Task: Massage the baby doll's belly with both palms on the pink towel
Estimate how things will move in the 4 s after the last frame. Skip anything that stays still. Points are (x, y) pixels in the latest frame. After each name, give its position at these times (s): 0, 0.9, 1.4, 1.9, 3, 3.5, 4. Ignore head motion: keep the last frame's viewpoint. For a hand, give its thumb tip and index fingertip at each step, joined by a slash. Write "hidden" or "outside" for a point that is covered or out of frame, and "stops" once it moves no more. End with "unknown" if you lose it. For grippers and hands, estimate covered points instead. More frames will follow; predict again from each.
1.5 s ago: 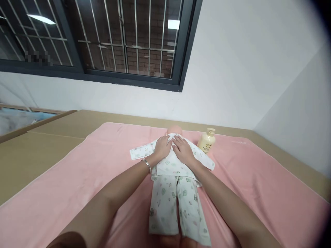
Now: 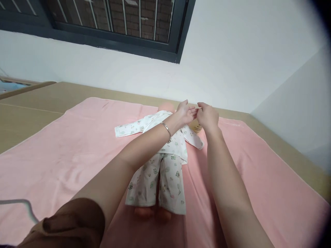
right hand: (201, 109)/(196, 103) (137, 121)/(138, 90) (169, 107)/(170, 69) (108, 164)/(102, 125) (129, 145)/(132, 98) (161, 144)/(146, 94) (155, 120)/(155, 97)

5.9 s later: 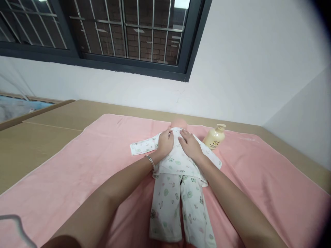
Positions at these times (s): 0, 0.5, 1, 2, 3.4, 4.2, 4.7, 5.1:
left hand: (171, 133)/(174, 131) (176, 135)/(176, 132) (176, 135)/(175, 134) (176, 137)/(176, 135) (177, 137)/(177, 132) (177, 137)/(176, 138) (176, 137)/(176, 138) (177, 135)/(176, 135)
right hand: (180, 137)/(178, 133) (181, 137)/(183, 132) (181, 138)/(182, 138) (182, 137)/(185, 133) (182, 138)/(181, 139) (182, 138)/(184, 135) (182, 137)/(181, 132) (181, 138)/(183, 139)

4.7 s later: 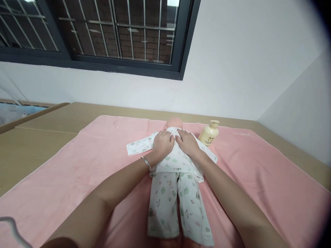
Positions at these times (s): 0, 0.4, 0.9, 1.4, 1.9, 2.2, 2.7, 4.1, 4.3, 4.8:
left hand: (171, 135)/(172, 137) (173, 134)/(172, 134) (173, 134)/(171, 130) (173, 135)/(172, 130) (173, 135)/(171, 130) (173, 135)/(172, 130) (172, 134)/(174, 133) stops
right hand: (177, 135)/(177, 130) (177, 136)/(178, 137) (177, 135)/(176, 130) (177, 136)/(176, 130) (177, 136)/(176, 129) (176, 136)/(176, 129) (177, 135)/(178, 130) (177, 135)/(177, 137) (177, 136)/(176, 130) (178, 135)/(177, 130)

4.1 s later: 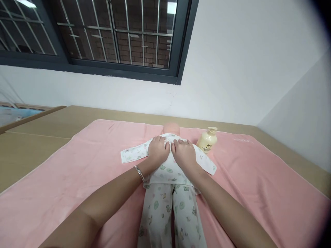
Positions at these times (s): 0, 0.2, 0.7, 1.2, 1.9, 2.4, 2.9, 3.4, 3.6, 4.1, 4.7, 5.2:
left hand: (167, 142)/(166, 141) (168, 142)/(168, 138) (167, 142)/(168, 140) (165, 143)/(169, 139) (167, 142)/(168, 143) (167, 141)/(168, 138) (168, 141)/(168, 135) (169, 142)/(168, 145) (168, 143)/(167, 147) (168, 142)/(167, 135) stops
right hand: (174, 143)/(174, 145) (174, 143)/(173, 137) (175, 143)/(174, 137) (176, 143)/(174, 141) (176, 142)/(173, 136) (176, 142)/(175, 135) (174, 144)/(176, 136) (173, 143)/(174, 137) (173, 143)/(174, 135) (173, 147)/(173, 140) (171, 144)/(172, 134) (174, 155)/(169, 144)

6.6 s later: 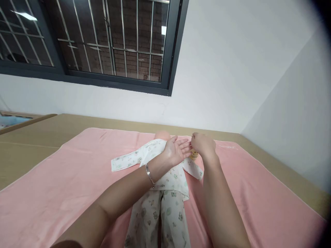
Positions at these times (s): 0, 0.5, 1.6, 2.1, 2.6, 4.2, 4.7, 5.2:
left hand: (178, 136)/(189, 139) (156, 139)/(167, 137) (147, 145)/(158, 132) (142, 136)/(165, 136) (168, 163)/(180, 149) unknown
right hand: (195, 137)/(193, 140) (193, 140)/(192, 140) (123, 196)/(130, 148) (122, 200)/(133, 148) (153, 172)/(147, 138) (180, 158)/(192, 125) (159, 152)/(155, 149) (159, 153)/(158, 146)

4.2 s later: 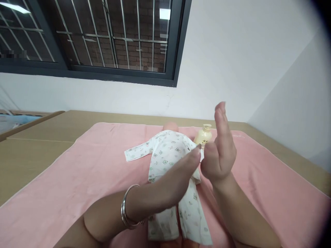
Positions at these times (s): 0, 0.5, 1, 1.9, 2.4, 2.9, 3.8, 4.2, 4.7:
right hand: (203, 139)/(214, 108) (170, 141)/(166, 139) (169, 142)/(167, 136) (170, 139)/(171, 133) (175, 138)/(178, 139) (175, 139)/(176, 137) (175, 138)/(176, 137) (174, 139)/(175, 137) (174, 140)/(175, 142)

